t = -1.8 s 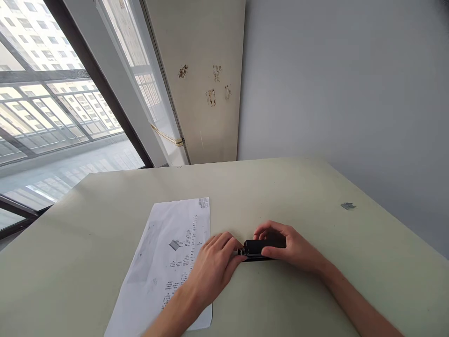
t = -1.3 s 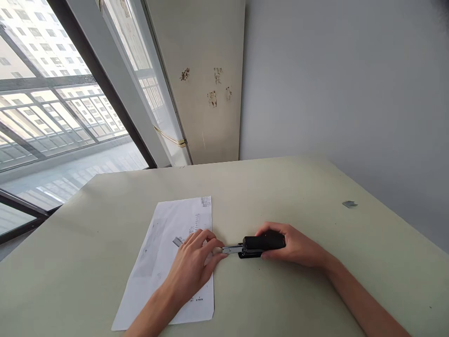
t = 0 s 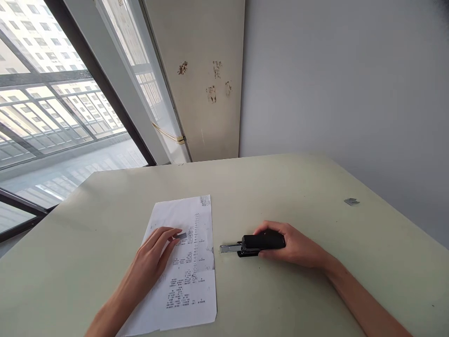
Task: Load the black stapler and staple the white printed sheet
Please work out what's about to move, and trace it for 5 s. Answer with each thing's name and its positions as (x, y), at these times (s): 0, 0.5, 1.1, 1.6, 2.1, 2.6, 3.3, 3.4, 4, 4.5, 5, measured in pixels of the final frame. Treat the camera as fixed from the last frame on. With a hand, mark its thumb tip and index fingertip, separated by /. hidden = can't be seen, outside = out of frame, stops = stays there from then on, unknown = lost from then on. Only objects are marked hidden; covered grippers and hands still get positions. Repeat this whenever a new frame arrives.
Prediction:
strip of staples: (181, 236) (190, 245) (190, 242) (203, 245) (238, 272) (247, 276) (246, 263) (245, 263) (242, 256) (224, 241) (224, 244)
left hand: (177, 244)/(182, 234) (184, 246)/(191, 242) (189, 248)/(187, 244) (200, 249)/(201, 256) (233, 270)/(236, 286) (244, 273)/(248, 290) (237, 275)/(238, 261) (238, 271)/(241, 260) (233, 260)/(239, 254) (217, 245)/(222, 239) (219, 247)/(222, 244)
right hand: (260, 255)/(257, 243) (259, 256)/(256, 243) (257, 254)/(257, 243) (258, 255)/(256, 243) (258, 258)/(252, 248) (255, 269)/(248, 270) (254, 262)/(254, 263) (255, 262)/(254, 263) (251, 258)/(250, 255) (252, 251)/(250, 233) (251, 253)/(248, 235)

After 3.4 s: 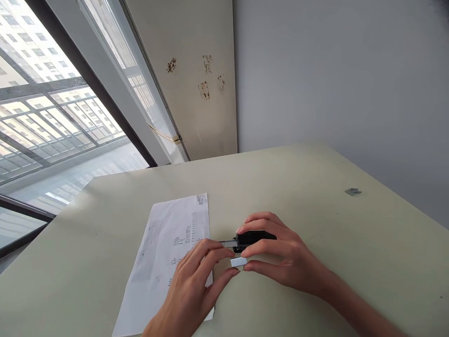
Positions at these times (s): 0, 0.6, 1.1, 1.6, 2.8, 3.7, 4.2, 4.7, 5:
black stapler: (260, 239) (260, 239) (256, 239) (256, 240) (256, 240) (257, 241) (257, 240) (263, 242) (263, 249)
strip of staples: (239, 262) (236, 255) (219, 240) (219, 243) (222, 244) (224, 244) (223, 244) (230, 250) (235, 261)
left hand: (232, 271)/(234, 260) (227, 259)/(232, 253) (212, 244)/(217, 238) (213, 246)/(217, 243) (217, 249)/(219, 245) (222, 248)/(224, 244) (215, 248)/(217, 243) (223, 253)/(225, 251) (232, 265)/(231, 264)
right hand: (248, 261)/(246, 262) (245, 257)/(243, 254) (246, 249)/(244, 231) (246, 251)/(242, 233) (250, 245)/(242, 232) (250, 243)/(242, 233) (253, 233)/(248, 231) (282, 198)/(266, 216) (275, 201)/(263, 220)

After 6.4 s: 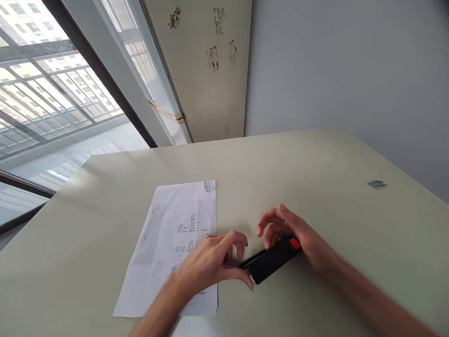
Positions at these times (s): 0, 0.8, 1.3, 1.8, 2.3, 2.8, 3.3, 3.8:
black stapler: (272, 259) (272, 265) (268, 265) (267, 247) (272, 222) stops
white printed sheet: (176, 243) (176, 243) (176, 243) (182, 259) (193, 290) (192, 279) (203, 281) (213, 284)
left hand: (259, 290)/(243, 255) (261, 290)/(245, 260) (241, 286)/(225, 253) (184, 239)/(182, 214) (199, 222)/(198, 208) (209, 201)/(204, 205) (217, 204)/(210, 209) (225, 204)/(218, 209)
right hand: (280, 203)/(262, 234) (281, 206)/(262, 235) (262, 284)/(256, 259) (258, 259)/(256, 247) (263, 225)/(263, 215) stops

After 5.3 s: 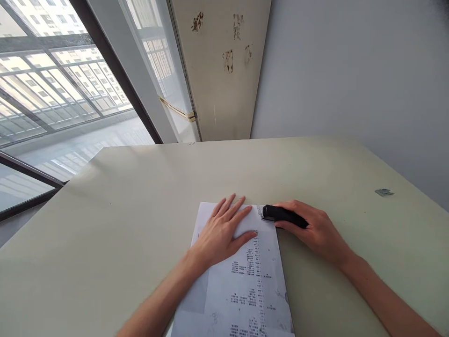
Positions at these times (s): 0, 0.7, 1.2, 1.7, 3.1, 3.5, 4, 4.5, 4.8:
black stapler: (285, 216) (283, 222) (282, 223) hidden (290, 216) (292, 218) (283, 225) (283, 220) (283, 220)
white printed sheet: (234, 268) (240, 274) (240, 274) (240, 274) (240, 274) (240, 274) (240, 274) (227, 280) (222, 283)
left hand: (255, 236)/(255, 208) (268, 241)/(259, 211) (267, 242)/(258, 211) (267, 243)/(259, 209) (266, 239)/(261, 206) (266, 241)/(260, 208) (262, 243)/(257, 212) (244, 229)/(252, 213) (237, 217)/(240, 216)
right hand: (277, 222)/(273, 212) (257, 187)/(253, 185) (253, 190)/(250, 191) unknown

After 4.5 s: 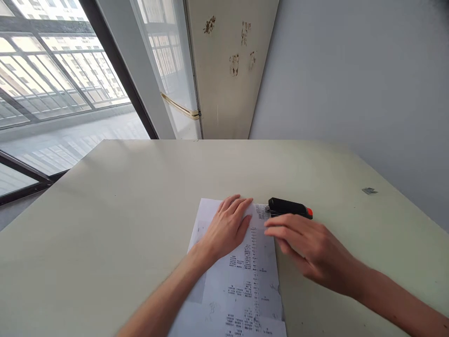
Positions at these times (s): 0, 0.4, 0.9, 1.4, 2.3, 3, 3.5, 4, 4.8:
black stapler: (290, 209) (290, 209) (290, 209) (290, 209) (290, 209) (290, 209) (290, 209) (284, 206) (271, 210)
white printed sheet: (232, 267) (228, 268) (227, 268) (275, 251) (346, 226) (338, 209) (339, 203) stops
left hand: (251, 217)/(257, 203) (245, 206)/(247, 206) (241, 205)/(243, 206) (252, 213)/(250, 203) (256, 219)/(258, 212) unknown
right hand: (282, 238)/(267, 237) (287, 243)/(280, 246) (269, 249)/(272, 262) unknown

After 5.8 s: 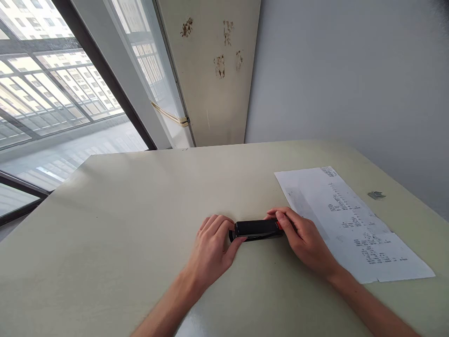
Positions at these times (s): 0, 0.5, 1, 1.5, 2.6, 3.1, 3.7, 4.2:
black stapler: (257, 229) (257, 229) (257, 229) (257, 230) (256, 229) (256, 230) (257, 234) (256, 249)
left hand: (242, 235)/(235, 236) (242, 235)/(235, 236) (242, 235)/(235, 237) (242, 238)/(232, 210) (186, 208)/(202, 203) (208, 208)/(224, 210) (204, 203)/(224, 207) (218, 212)/(234, 213)
right hand: (278, 213)/(269, 219) (278, 211)/(269, 217) (277, 213)/(269, 220) (277, 214)/(268, 220) (277, 215)/(268, 222) (267, 227)/(263, 223) (262, 236)/(261, 234) (260, 237)/(249, 243)

